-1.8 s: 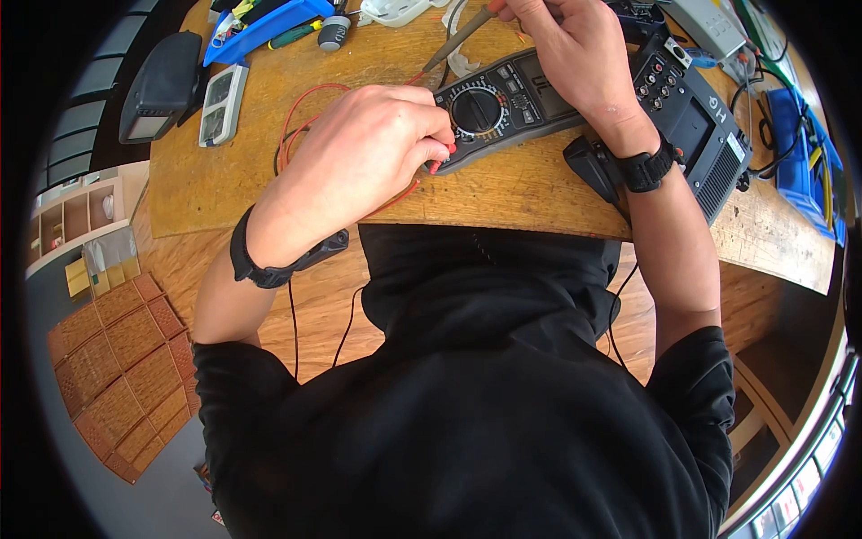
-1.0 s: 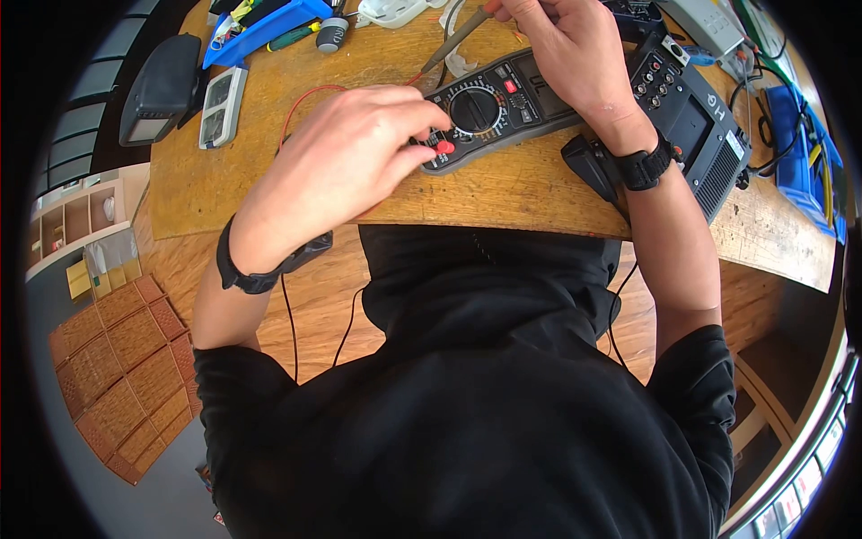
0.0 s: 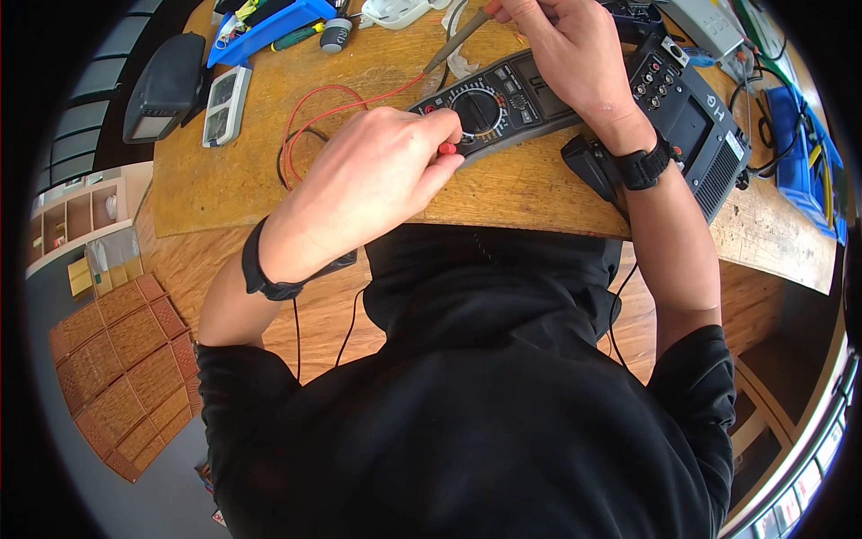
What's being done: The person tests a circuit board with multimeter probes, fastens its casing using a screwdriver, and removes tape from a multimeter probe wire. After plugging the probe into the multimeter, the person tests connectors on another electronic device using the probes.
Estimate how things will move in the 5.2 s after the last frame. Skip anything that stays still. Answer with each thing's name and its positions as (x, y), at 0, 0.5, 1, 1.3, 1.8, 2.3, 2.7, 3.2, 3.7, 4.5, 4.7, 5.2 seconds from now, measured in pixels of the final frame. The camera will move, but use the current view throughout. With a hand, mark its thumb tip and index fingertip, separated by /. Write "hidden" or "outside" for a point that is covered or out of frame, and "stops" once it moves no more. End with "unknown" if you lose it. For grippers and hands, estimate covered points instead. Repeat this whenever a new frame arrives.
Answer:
red multimeter test lead with grey probe: (434, 63) (432, 64) (433, 65) (432, 66) (432, 67) (433, 65) (431, 55) outside (455, 13) (427, 31) stops
left hand: (449, 156)/(445, 144) (447, 151)/(440, 142) (450, 145)/(444, 136) (448, 155)/(430, 144) (443, 159)/(436, 145) (448, 162)/(434, 149) (433, 121)/(423, 100) (478, 12)/(483, 4) (478, 24)/(477, 7) (470, 183)/(436, 152) (458, 173)/(434, 156) (442, 163)/(438, 134)
right hand: outside/(508, 5) outside/(506, 7) outside/(509, 8) outside/(508, 8) outside/(509, 7) outside/(510, 7) outside/(519, 3) outside outside/(501, 1) outside/(537, 2) outside/(541, 4) outside/(545, 4)

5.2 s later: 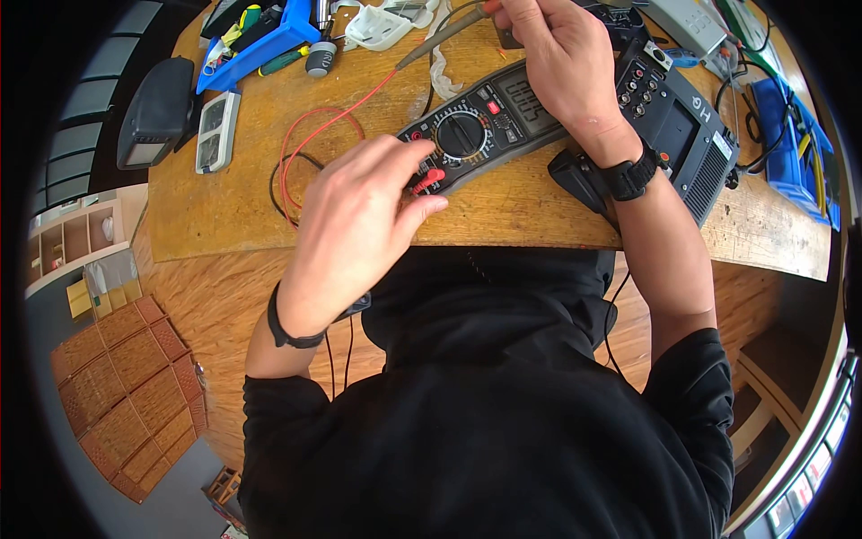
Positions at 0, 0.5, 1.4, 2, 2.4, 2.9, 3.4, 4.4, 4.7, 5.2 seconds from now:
red multimeter test lead with grey probe: (408, 59) (406, 61) (364, 39) (335, 99) (259, 142) (256, 145) (259, 141) (329, 204) (381, 166) (408, 158)
black multimeter probe: hidden hidden (509, 3) outside (429, 42) (376, 77) (414, 62) (414, 62) (422, 65) (431, 68)
left hand: (429, 188)/(424, 159) (390, 156)/(378, 138) (362, 63)/(354, 56) (355, 172)/(346, 145) (418, 203)/(410, 180) (426, 190)/(413, 179) (429, 187)/(412, 181) (388, 88)/(368, 26) (428, 62)/outside (476, 3)/outside
right hand: outside/(524, 19) outside/(521, 21) (488, 2)/(492, 7) (487, 10)/outside (462, 47)/(427, 39) (409, 92)/(383, 91) (497, 119)/(477, 72) (445, 111)/(430, 14) (448, 59)/(444, 29) (475, 91)/(496, 72)

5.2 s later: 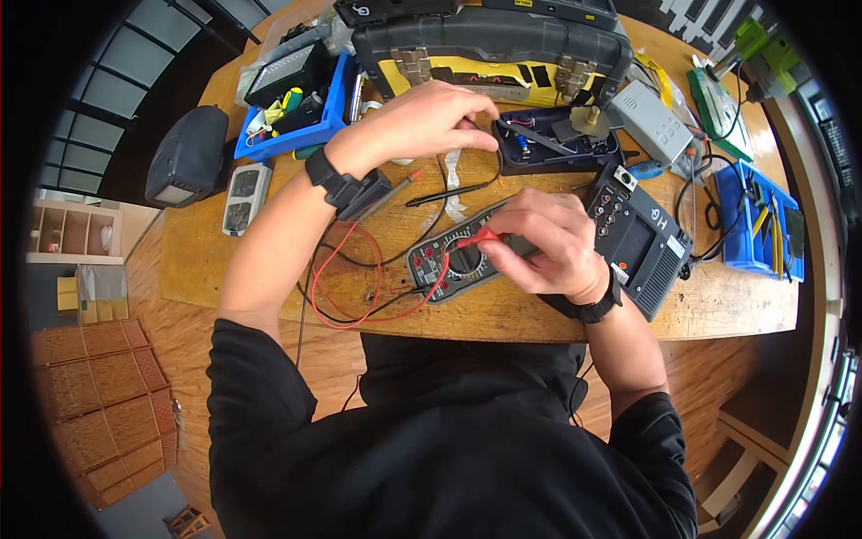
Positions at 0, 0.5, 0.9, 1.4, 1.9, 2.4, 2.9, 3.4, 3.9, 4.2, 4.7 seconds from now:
red multimeter test lead with grey probe: (434, 288) (430, 306) (425, 296) (427, 291) (430, 292) (432, 291) (436, 291) (443, 290) (440, 290) (437, 286) (388, 262)
black multimeter probe: (444, 194) (398, 178) (320, 174) hidden hidden hidden hidden hidden hidden hidden (318, 179)
strip of white tape: (451, 178) (451, 178) (451, 178) (451, 178) (451, 178) (438, 173) (503, 222) (498, 218) (448, 215) (424, 120) (352, 18)
left hand: (486, 144)/(488, 116) (349, 127)/(333, 156) (276, 116)/(259, 152) (412, 179)/(418, 167) (422, 192)/(427, 181) (430, 172)/(425, 166) (489, 216)/(498, 203) (485, 206)/(490, 195) (439, 213)/(447, 201) (426, 103)/(424, 87) (376, 3)/outside
right hand: (482, 242)/(497, 231) (465, 234)/(472, 226) (479, 214)/(489, 214) (525, 192)/(532, 200) (520, 193)/(528, 201) (518, 193)/(526, 201) (528, 195)/(534, 203) (526, 196)/(533, 204) (521, 197)/(530, 205) (518, 195)/(528, 203) (504, 98)/(510, 106)

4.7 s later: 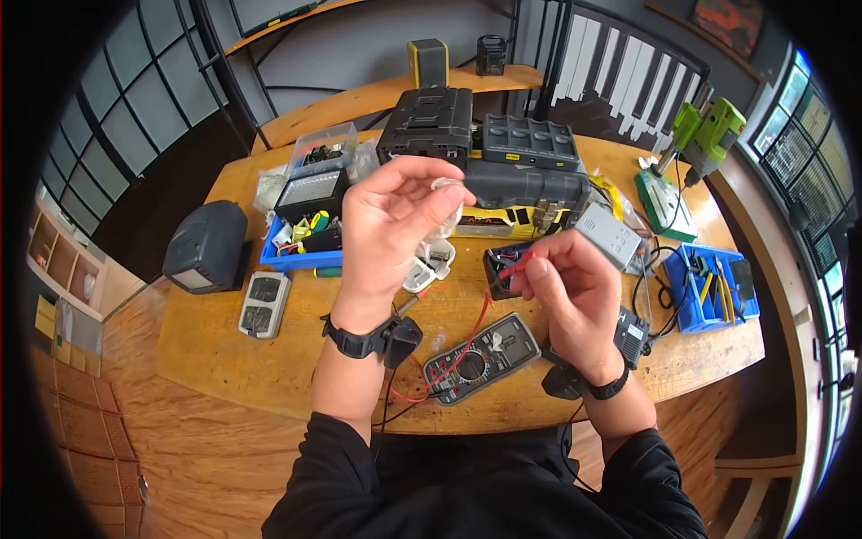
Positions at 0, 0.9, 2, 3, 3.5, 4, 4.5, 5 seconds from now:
red multimeter test lead with grey probe: (455, 361) (458, 356) (473, 359) (473, 324) (473, 310) (454, 314) (440, 318) (434, 325)
strip of white tape: (451, 209) hidden (455, 223) (490, 256) (483, 228) (483, 230) (475, 232) (467, 235)
right hand: (525, 264)/(524, 265) (449, 271)/(467, 246) (464, 271)/(468, 262) (535, 220)/(527, 205) (522, 233)/(519, 210) (522, 233)/(519, 213) (517, 240)/(511, 218) (510, 246)/(503, 231)

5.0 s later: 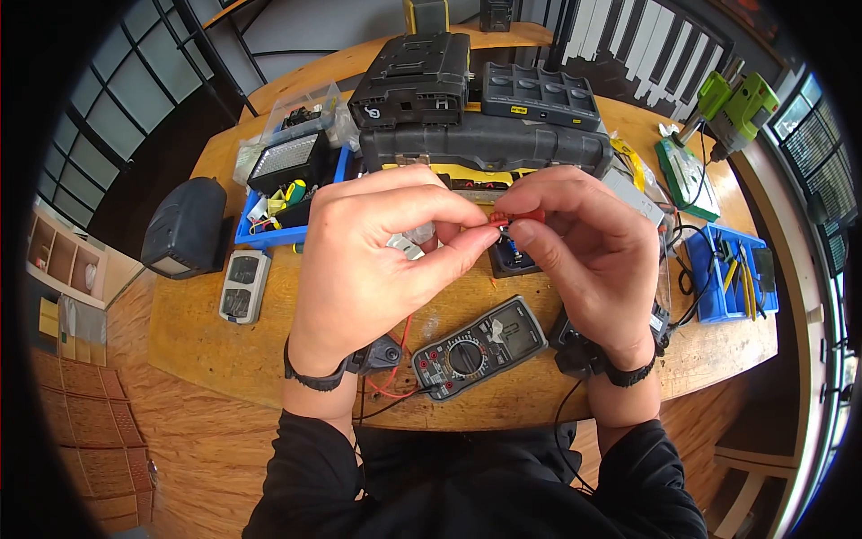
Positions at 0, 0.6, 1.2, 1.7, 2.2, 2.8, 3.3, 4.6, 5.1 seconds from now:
red multimeter test lead with grey probe: (404, 340) (406, 350) (406, 353) (431, 335) (438, 337) (440, 327) (443, 325) (430, 318) (445, 326)
strip of white tape: (411, 243) (416, 248) (414, 256) (436, 204) (427, 233) (489, 287) (462, 287) (510, 279) (512, 278)
left hand: (477, 239)/(477, 222) (477, 248)/(478, 231) (478, 262)/(478, 240) (440, 225)/(460, 155) (447, 184)/(454, 165) (495, 203)/(490, 184) (489, 212)/(491, 185) (494, 231)/(494, 217) (494, 243)/(501, 221)
right hand: (513, 227)/(504, 206) (503, 235)/(508, 220) (507, 243)/(509, 231) (503, 250)/(510, 241) (501, 250)/(501, 241) (513, 221)/(521, 210) (514, 214)/(517, 206) (547, 203)/(541, 178) (552, 201)/(547, 172)

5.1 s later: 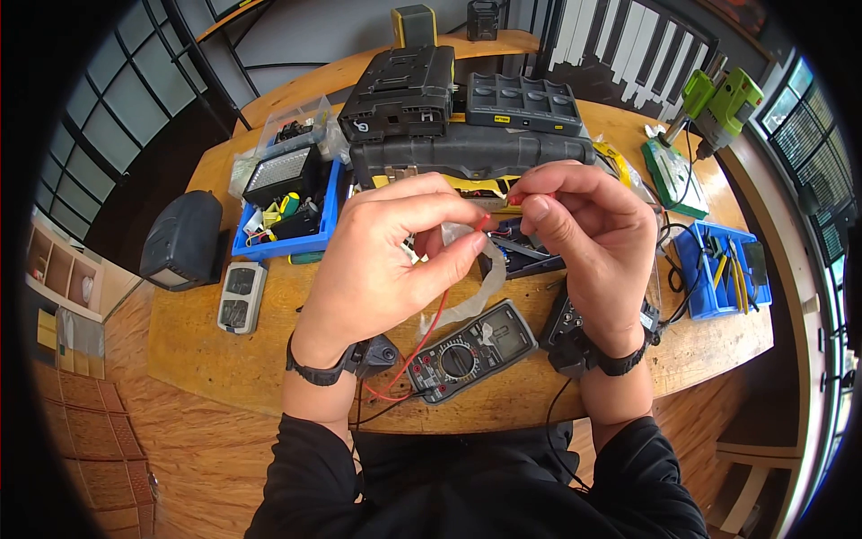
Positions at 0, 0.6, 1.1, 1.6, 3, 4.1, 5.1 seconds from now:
red multimeter test lead with grey probe: (431, 326) (436, 319) (451, 320) (454, 323) (455, 319) (453, 324) (455, 329)
strip of white tape: (493, 279) (498, 287) (497, 299) (489, 291) (499, 291) (434, 303) (425, 300)
left hand: (475, 247)/(481, 226) (469, 234)/(476, 222) (482, 229)/(485, 219) (486, 255)/(481, 241) (482, 243)/(474, 217) (462, 229)/(454, 221) (451, 238)/(445, 227)
right hand: (526, 205)/(521, 178) (538, 197)/(531, 176) (525, 205)/(521, 182) (513, 212)/(509, 192) (503, 221)/(505, 193) (486, 227)/(490, 208) (472, 239)/(469, 214)

